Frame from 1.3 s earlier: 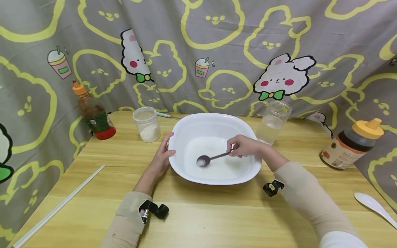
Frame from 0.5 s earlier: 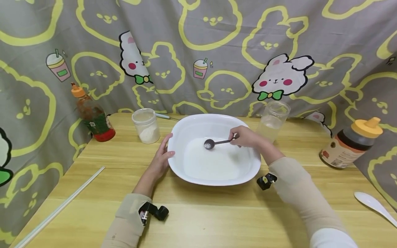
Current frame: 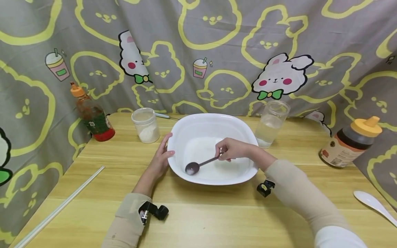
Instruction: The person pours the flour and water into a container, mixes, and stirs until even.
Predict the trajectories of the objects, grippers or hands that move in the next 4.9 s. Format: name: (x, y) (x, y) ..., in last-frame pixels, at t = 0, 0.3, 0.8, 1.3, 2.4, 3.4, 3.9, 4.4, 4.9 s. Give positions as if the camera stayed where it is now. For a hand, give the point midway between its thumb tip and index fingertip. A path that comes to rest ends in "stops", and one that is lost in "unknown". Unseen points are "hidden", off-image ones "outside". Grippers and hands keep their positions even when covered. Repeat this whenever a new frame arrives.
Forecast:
dark brown long-handled spoon: (205, 163) (225, 164) (226, 138) (210, 160) (207, 153) (219, 141) (233, 144) (229, 152) (216, 154)
right hand: (220, 159) (238, 157) (236, 138) (223, 156) (220, 151) (231, 142) (245, 143) (242, 148) (231, 151)

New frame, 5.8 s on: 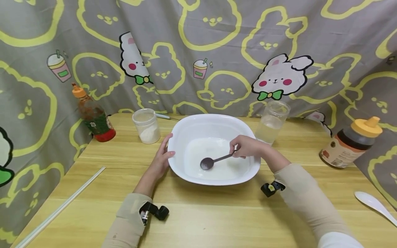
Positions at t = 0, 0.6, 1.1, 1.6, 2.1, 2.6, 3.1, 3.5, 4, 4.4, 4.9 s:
dark brown long-handled spoon: (220, 159) (221, 146) (229, 148) (228, 154) (219, 158) (221, 146) (231, 157) (220, 146) (232, 151) (215, 152) (233, 150)
right hand: (234, 155) (234, 147) (241, 147) (241, 151) (235, 155) (235, 147) (245, 151) (235, 147) (245, 148) (229, 151) (246, 146)

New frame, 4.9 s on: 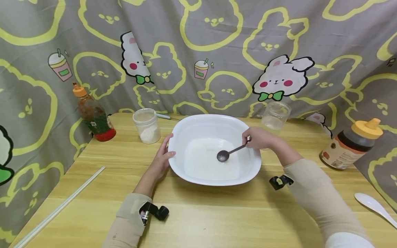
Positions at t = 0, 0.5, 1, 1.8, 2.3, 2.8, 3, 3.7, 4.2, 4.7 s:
dark brown long-handled spoon: (234, 150) (214, 159) (234, 148) (234, 154) (212, 149) (238, 151) (236, 142) (214, 163) (244, 145) (211, 140)
right hand: (246, 147) (230, 156) (247, 145) (246, 151) (225, 149) (250, 148) (248, 140) (227, 159) (255, 142) (221, 143)

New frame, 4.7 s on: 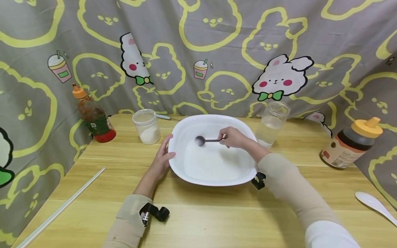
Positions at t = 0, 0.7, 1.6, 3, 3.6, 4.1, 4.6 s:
dark brown long-handled spoon: (211, 141) (240, 162) (233, 152) (226, 149) (236, 147) (225, 167) (229, 145)
right hand: (221, 143) (251, 154) (243, 149) (240, 149) (247, 146) (239, 160) (240, 145)

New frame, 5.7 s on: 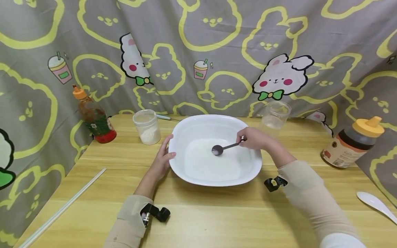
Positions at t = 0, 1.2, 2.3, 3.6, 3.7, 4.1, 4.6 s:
dark brown long-handled spoon: (229, 146) (225, 144) (233, 144) (222, 143) (218, 145) (222, 158) (236, 148)
right hand: (241, 146) (237, 144) (244, 143) (233, 143) (229, 146) (235, 154) (248, 144)

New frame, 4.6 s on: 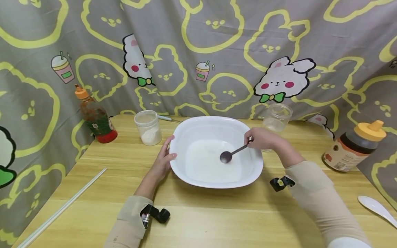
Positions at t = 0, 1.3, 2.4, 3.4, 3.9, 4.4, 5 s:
dark brown long-handled spoon: (237, 150) (219, 150) (216, 152) (215, 152) (229, 151) (215, 157) (223, 146)
right hand: (250, 146) (232, 149) (230, 151) (228, 150) (241, 148) (228, 154) (235, 146)

